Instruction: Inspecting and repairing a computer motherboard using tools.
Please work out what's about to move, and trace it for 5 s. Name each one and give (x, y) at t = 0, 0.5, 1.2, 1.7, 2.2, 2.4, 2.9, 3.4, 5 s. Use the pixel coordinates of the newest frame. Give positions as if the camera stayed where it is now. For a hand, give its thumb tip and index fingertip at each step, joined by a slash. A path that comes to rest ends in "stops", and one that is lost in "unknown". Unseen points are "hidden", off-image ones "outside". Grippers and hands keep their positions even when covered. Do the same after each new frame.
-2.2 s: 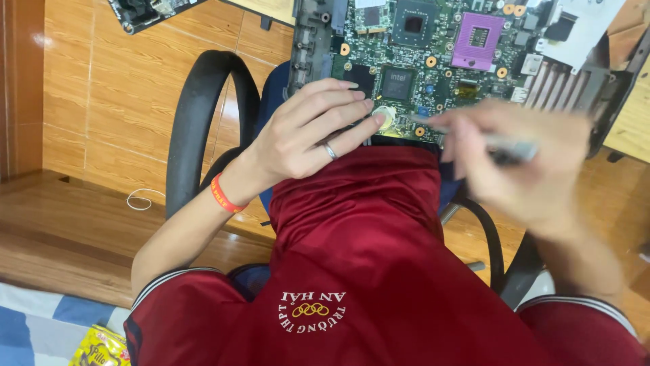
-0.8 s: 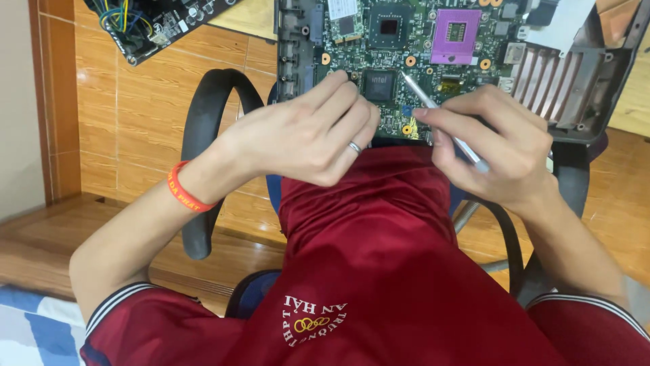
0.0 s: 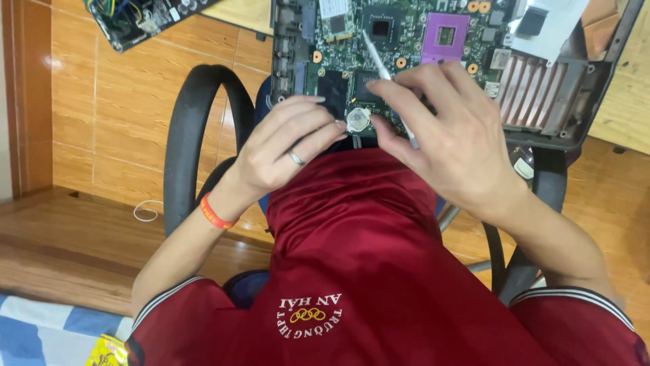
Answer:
green laptop motherboard: (408, 53) (407, 51) (405, 48) (408, 43) (420, 47) (421, 44) (427, 43) stops
silver precision screwdriver: (391, 89) (389, 88) (397, 88) (406, 70) (422, 95) (437, 81) (543, 39) hidden hidden
dark laptop bottom case: (447, 51) (447, 51) (447, 51) (447, 51) (447, 51) (447, 51) (465, 30) (477, 9) (457, 18)
left hand: (333, 139)/(338, 122) (334, 138)/(338, 119) (347, 135)/(344, 116) (344, 119)/(340, 103) (340, 57)/outside (346, 46)/outside (370, 44)/outside outside outside
right hand: (378, 119)/(373, 85) (377, 116)/(377, 93) (379, 117)/(378, 80) (391, 99)/(392, 71) (415, 115)/(405, 92) (434, 110)/(425, 84) (554, 83)/(557, 43) outside outside

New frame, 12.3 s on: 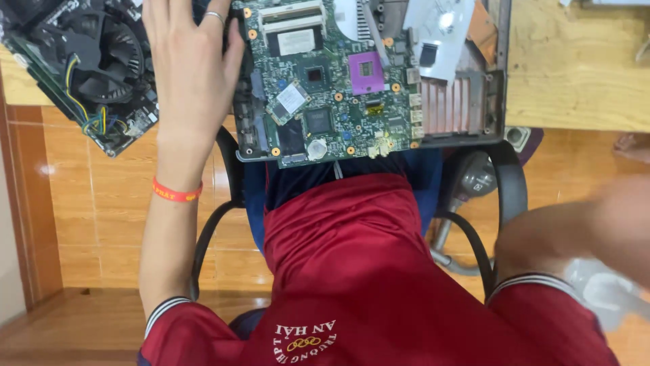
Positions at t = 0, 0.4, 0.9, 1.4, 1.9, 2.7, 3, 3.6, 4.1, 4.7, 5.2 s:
silver precision screwdriver: (376, 36) (376, 36) (376, 36) (376, 36) (376, 36) (437, 38) (459, 41) (456, 56) (452, 74) (452, 91) (460, 81)
left hand: (233, 29)/outside (247, 30)/(241, 2) (241, 43)/(232, 23) (237, 43)/(234, 19) (242, 36)/(234, 17) (244, 38)/(236, 10) (323, 77)/(324, 25) (366, 114)/(381, 60) (366, 115)/(385, 63) (364, 115)/(382, 67) (361, 112)/(381, 62)
right hand: (523, 24)/outside (434, 85)/(429, 68) (421, 114)/(417, 101) (433, 98)/(424, 88) (418, 80)/(411, 54) (413, 34)/(409, 14) (452, 45)/(439, 41) (450, 65)/(441, 74) (447, 78)/(436, 71) (443, 98)/(436, 92) (453, 78)/(443, 85)

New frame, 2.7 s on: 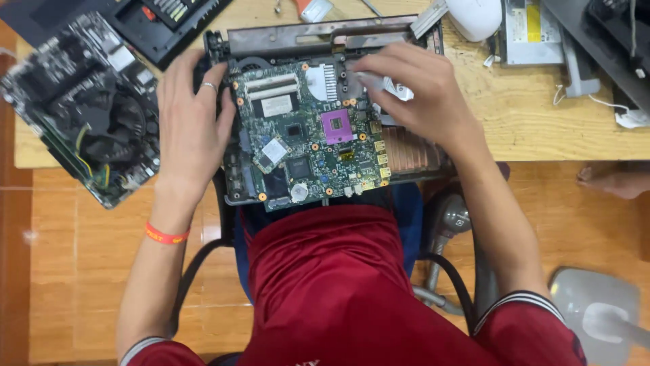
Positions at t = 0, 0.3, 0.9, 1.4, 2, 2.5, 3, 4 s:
green laptop motherboard: (313, 137) (313, 137) (312, 126) (314, 126) (314, 128) (310, 126) (315, 126) (230, 88)
silver precision screwdriver: (384, 83) (403, 84) (404, 96) (403, 110) (404, 123) (410, 115) (431, 109) (445, 95)
left hand: (228, 93)/(220, 72) (295, 119)/(293, 79) (336, 148)/(343, 103) (336, 148)/(346, 105) (335, 148)/(345, 108) (332, 146)/(343, 105) (356, 199)/(364, 111) (241, 99)/(237, 65)
right hand: (366, 82)/(359, 67) (399, 88)/(388, 85) (400, 103)/(395, 110) (399, 113)/(390, 109) (397, 129)/(392, 125) (403, 113)/(398, 119) (425, 109)/(414, 115) (442, 87)/(428, 104)

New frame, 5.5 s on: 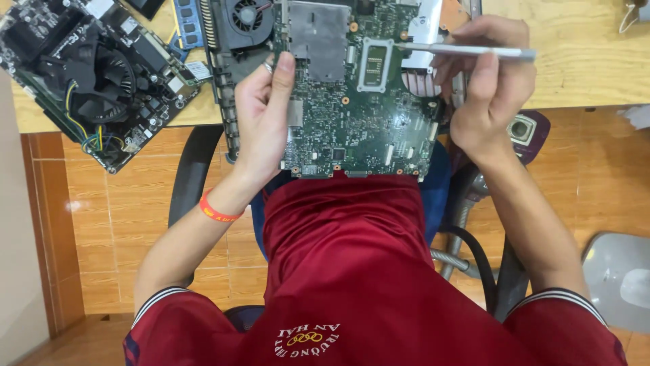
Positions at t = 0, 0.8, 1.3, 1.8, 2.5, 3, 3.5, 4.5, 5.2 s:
green laptop motherboard: (361, 89) (362, 95) (363, 104) (372, 126) (366, 121) (359, 104) (358, 112) (331, 84) (350, 94)
silver precision screwdriver: (465, 50) (478, 55) (491, 22) (405, 60) (464, 25) (453, 60) (432, 98) (411, 74) (485, 59)
left hand: (284, 58)/(292, 91) (299, 78)/(308, 98) (300, 99)/(309, 100) (314, 145)/(313, 125) (305, 118)/(314, 103) (294, 93)/(309, 106) (288, 103)/(295, 132) (322, 134)/(328, 107) (359, 158)/(375, 123)
right hand: (492, 49)/(470, 34) (497, 69)/(487, 35) (476, 30)/(469, 3) (432, 101)/(429, 91) (432, 86)/(453, 15) (442, 83)/(442, 62) (437, 121)/(430, 94) (435, 98)/(416, 78) (504, 40)/(476, 50)

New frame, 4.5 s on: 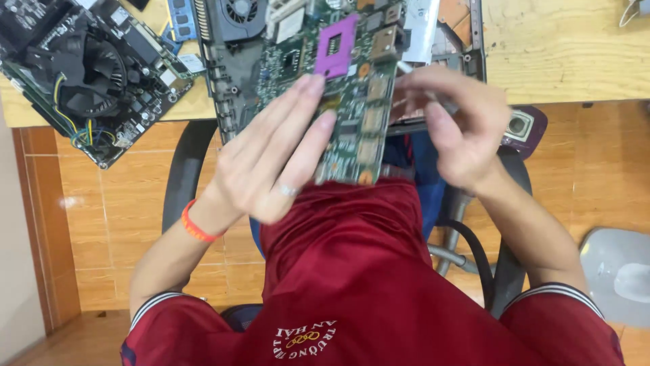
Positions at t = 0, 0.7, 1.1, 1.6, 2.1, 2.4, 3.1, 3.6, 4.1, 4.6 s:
green laptop motherboard: (325, 81) (346, 89) (346, 88) (347, 87) (350, 88) (350, 88) (350, 87) (345, 87) (340, 92) (340, 92)
silver precision screwdriver: (411, 71) (490, 55) (445, 76) (455, 77) (454, 85) (452, 91) (464, 71) (501, 93) (442, 125) (482, 67)
left hand: (315, 135)/(321, 107) (354, 156)/(371, 121) (360, 161)/(371, 120) (360, 162)/(373, 120) (361, 162)/(375, 119) (362, 162)/(375, 119) (363, 162)/(377, 119) (364, 173)/(363, 109) (357, 151)/(341, 129) (322, 119)/(317, 113)
right hand: (436, 98)/(416, 75) (512, 35)/(480, 45) (459, 65)/(442, 73) (461, 64)/(450, 64) (453, 77)/(449, 80) (448, 84)/(448, 87) (475, 63)/(461, 67) (545, 90)/(511, 85) (454, 116)/(439, 106) (546, 75)/(495, 75)

